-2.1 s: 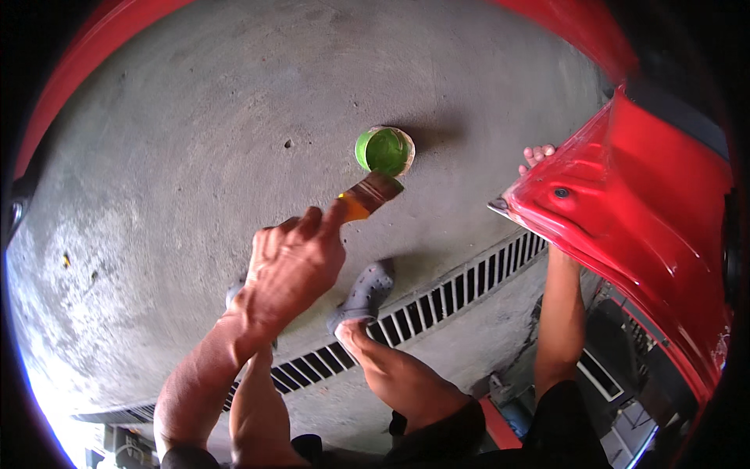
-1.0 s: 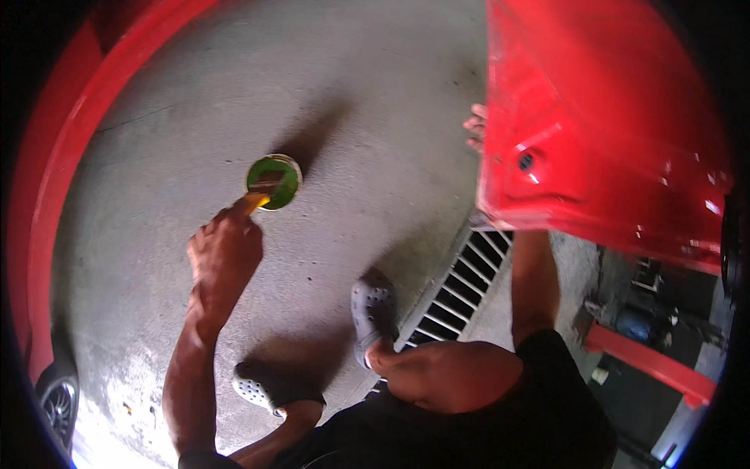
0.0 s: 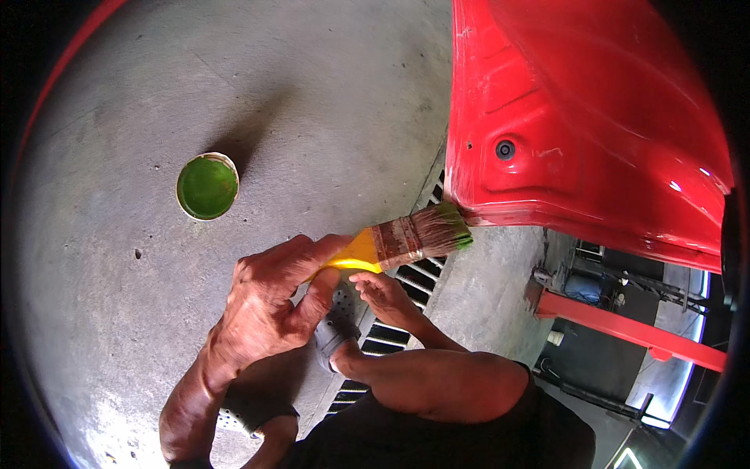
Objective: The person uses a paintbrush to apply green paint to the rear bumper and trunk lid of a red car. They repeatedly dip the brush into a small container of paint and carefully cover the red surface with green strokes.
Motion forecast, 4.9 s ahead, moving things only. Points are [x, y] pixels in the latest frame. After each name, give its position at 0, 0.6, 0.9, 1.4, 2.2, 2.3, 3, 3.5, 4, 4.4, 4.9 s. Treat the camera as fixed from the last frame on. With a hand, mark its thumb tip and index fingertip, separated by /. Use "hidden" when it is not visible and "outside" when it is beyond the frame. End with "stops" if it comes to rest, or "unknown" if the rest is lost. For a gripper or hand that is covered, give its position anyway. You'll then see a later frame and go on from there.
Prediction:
yellow-handled paintbrush: [375, 249] [369, 235] [379, 238] [370, 197] [392, 266] [397, 262] [405, 258] [355, 216] [365, 194] [367, 227] [372, 263]
left hand: [328, 279]/[345, 240] [310, 267]/[338, 225] [310, 270]/[341, 227] [292, 219]/[330, 177] [333, 307]/[359, 255] [336, 304]/[361, 254] [337, 299]/[368, 254] [301, 255]/[320, 211] [311, 232]/[336, 183] [307, 256]/[332, 211] [325, 298]/[337, 258]

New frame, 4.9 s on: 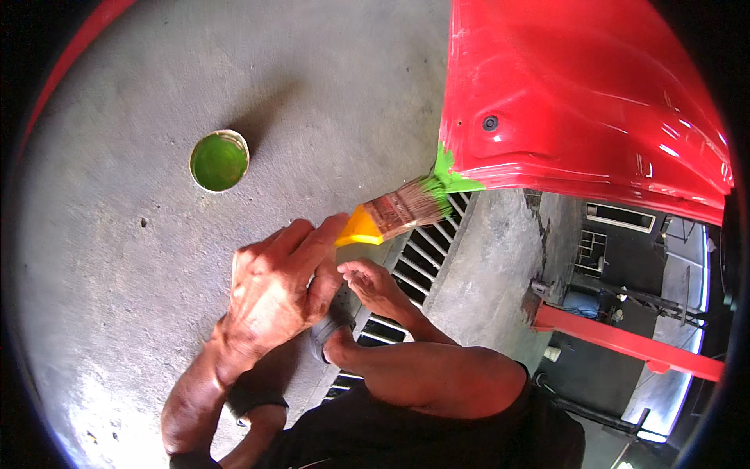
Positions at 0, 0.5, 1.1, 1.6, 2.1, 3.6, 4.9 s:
yellow-handled paintbrush: [368, 223] [354, 233] [98, 260] [64, 342] hidden hidden hidden
small can of green paint: [219, 161] [219, 161] [216, 161] [177, 196] hidden outside hidden
left hand: [321, 256]/[335, 216] [309, 267]/[322, 234] [107, 281]/[120, 270] [82, 377]/[88, 363] unknown
right hand: [346, 277]/[342, 270] [328, 275]/[324, 266] [228, 190]/[264, 121] [203, 215]/[248, 106] unknown

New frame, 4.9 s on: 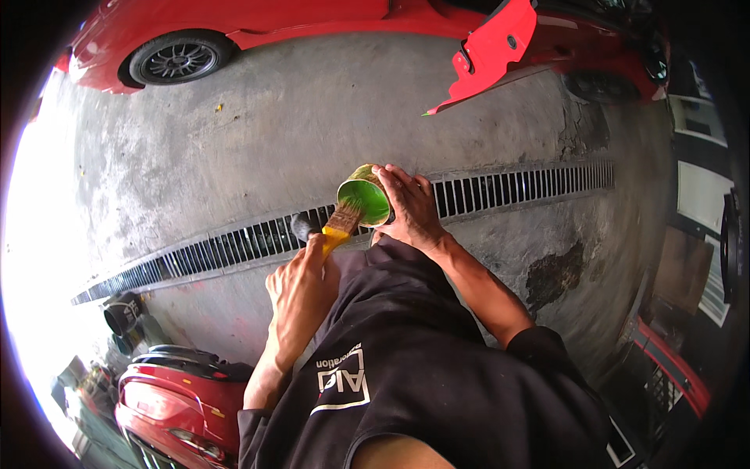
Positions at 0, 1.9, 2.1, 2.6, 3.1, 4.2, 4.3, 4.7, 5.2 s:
yellow-handled paintbrush: [336, 232] [425, 132] [420, 130] [403, 257] [268, 290] [64, 173] [59, 171] [48, 154] [45, 123]
small can of green paint: [366, 198] [463, 215] [463, 214] [429, 224] [278, 263] [64, 162] [58, 160] [48, 145] hidden
left hand: [328, 261]/[323, 249] [424, 142]/[419, 144] [420, 142]/[415, 143] [397, 274]/[394, 257] [278, 317]/[263, 299] [70, 215]/[69, 216] [62, 211]/[63, 212] [81, 222]/[86, 226] [73, 182]/[75, 183]
right hand: [372, 223]/[379, 168] [452, 226]/[481, 214] [451, 226]/[482, 210] [424, 242]/[447, 209] [297, 279]/[274, 229] [68, 173]/[60, 143] [63, 170]/[56, 142] [49, 156]/[49, 130] unknown

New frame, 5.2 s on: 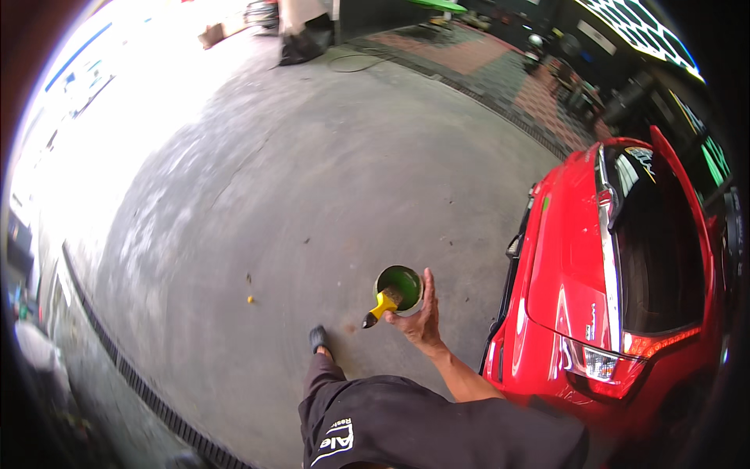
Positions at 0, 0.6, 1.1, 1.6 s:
yellow-handled paintbrush: [383, 304] [375, 126] [421, 70] [456, 47]
small can of green paint: [398, 290] [390, 126] [432, 72] [463, 50]
left hand: [323, 431]/[328, 436] [259, 162]/[259, 167] [330, 132]/[327, 136] [403, 44]/[401, 47]
right hand: [384, 317]/[432, 272] [376, 139]/[413, 122] [420, 77]/[448, 72] [455, 51]/[474, 51]

